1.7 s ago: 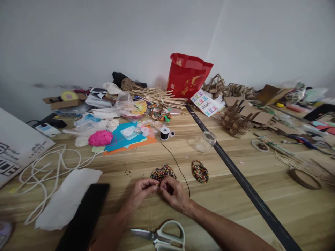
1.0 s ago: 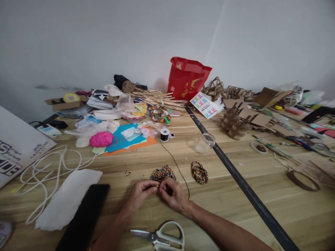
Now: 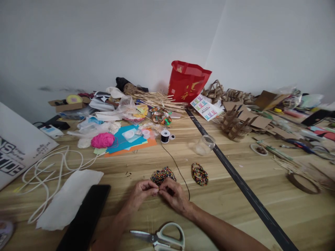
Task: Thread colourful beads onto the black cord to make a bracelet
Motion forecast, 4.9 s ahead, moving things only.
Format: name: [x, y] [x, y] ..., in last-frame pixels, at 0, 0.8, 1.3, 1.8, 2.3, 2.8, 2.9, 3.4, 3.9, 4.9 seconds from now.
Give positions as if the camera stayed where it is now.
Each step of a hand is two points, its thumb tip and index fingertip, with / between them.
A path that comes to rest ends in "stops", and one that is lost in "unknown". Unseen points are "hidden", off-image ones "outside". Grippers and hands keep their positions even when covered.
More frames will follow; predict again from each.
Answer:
left hand: [159, 191]/[157, 190] [160, 193]/[156, 194] [159, 192]/[155, 193] [159, 191]/[155, 193] [159, 191]/[156, 193] [159, 191]/[155, 193] [159, 190]/[156, 193] [150, 180]/[152, 181] [150, 185]/[153, 186] [149, 185]/[154, 184]
right hand: [160, 191]/[160, 194] [159, 194]/[161, 196] [160, 198]/[166, 200] [160, 192]/[162, 196] [161, 192]/[161, 194] [160, 191]/[161, 195] [160, 191]/[161, 195] [162, 186]/[162, 188] stops

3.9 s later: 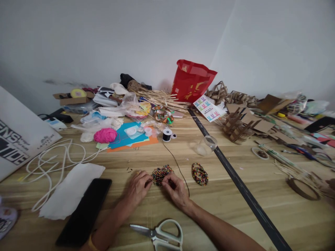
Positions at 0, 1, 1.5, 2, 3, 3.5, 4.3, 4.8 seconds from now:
left hand: [151, 181]/[153, 182] [150, 182]/[154, 181] [150, 181]/[153, 183] [155, 183]/[154, 182] [158, 188]/[156, 185] stops

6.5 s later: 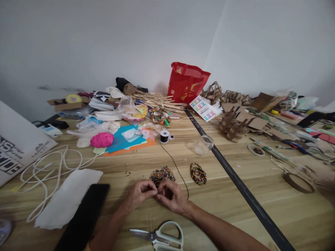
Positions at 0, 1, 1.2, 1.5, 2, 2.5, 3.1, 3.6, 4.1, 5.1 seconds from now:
black cord: [184, 181] [183, 180] [183, 180] [183, 180] [176, 178] stops
left hand: [158, 193]/[155, 194] [158, 193]/[154, 193] [158, 193]/[154, 194] [157, 189]/[159, 187] [145, 178]/[147, 179] [147, 178]/[150, 177] [150, 180]/[154, 182] [152, 180]/[156, 180] [152, 181]/[155, 181] [149, 182]/[152, 183]
right hand: [158, 196]/[159, 194] [158, 194]/[158, 196] [158, 194]/[158, 195] [160, 194]/[158, 196] [171, 206]/[167, 207] [157, 207]/[154, 208] [155, 205]/[150, 205] [156, 202]/[153, 205] [156, 199]/[154, 204] [158, 197]/[156, 202]

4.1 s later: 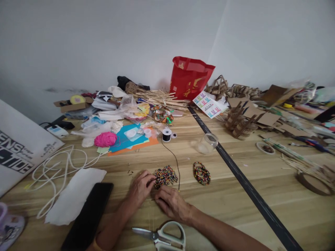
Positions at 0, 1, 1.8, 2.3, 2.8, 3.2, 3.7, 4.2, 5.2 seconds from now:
small coloured bead: hidden hidden [152, 180] [154, 181] [157, 190] [158, 191] [159, 192] [159, 193] hidden
left hand: [154, 180]/[157, 181] [151, 182]/[154, 183] [152, 182]/[152, 182] [153, 184]/[154, 183] [157, 192]/[157, 191] [157, 194]/[157, 192] [157, 195]/[157, 193] [158, 197]/[158, 194] [157, 199]/[155, 197]
right hand: [157, 200]/[156, 204] [159, 198]/[158, 202] [161, 191]/[163, 195] [177, 180]/[178, 184] [164, 192]/[165, 195] [162, 195]/[163, 198] [162, 195]/[162, 198] [161, 196]/[161, 199] [158, 200]/[158, 199]

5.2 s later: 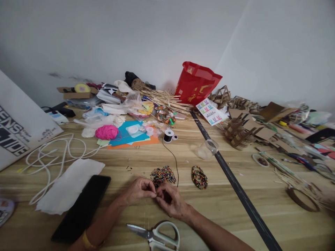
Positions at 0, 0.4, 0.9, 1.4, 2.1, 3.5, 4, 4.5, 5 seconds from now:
left hand: [156, 197]/[154, 195] [156, 196]/[153, 195] [156, 198]/[153, 196] [156, 195]/[154, 191] [156, 194]/[152, 195] [150, 184]/[153, 185] [150, 184]/[153, 184] [147, 180]/[152, 180] [147, 176]/[153, 174]
right hand: [157, 198]/[157, 197] [158, 205]/[159, 204] [156, 202]/[158, 201] [158, 197]/[158, 200] [159, 195]/[157, 198] [156, 199]/[155, 202] stops

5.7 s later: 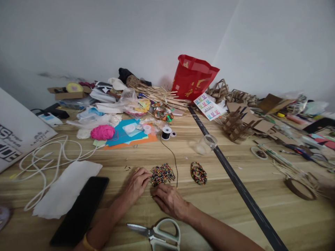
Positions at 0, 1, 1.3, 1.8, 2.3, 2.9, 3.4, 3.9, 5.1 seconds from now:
left hand: [148, 178]/[154, 178] [149, 180]/[152, 183] [149, 181]/[151, 184] [150, 183]/[152, 185] [151, 185]/[154, 187] [151, 185]/[154, 186] [148, 183]/[153, 184] [151, 182]/[153, 185] [158, 182]/[155, 181]
right hand: [154, 198]/[152, 198] [154, 197]/[154, 199] [154, 197]/[154, 200] [159, 193]/[157, 196] [161, 185]/[161, 188] [160, 185]/[162, 189] [161, 185]/[162, 188] [160, 182]/[162, 186] [160, 194]/[159, 194]

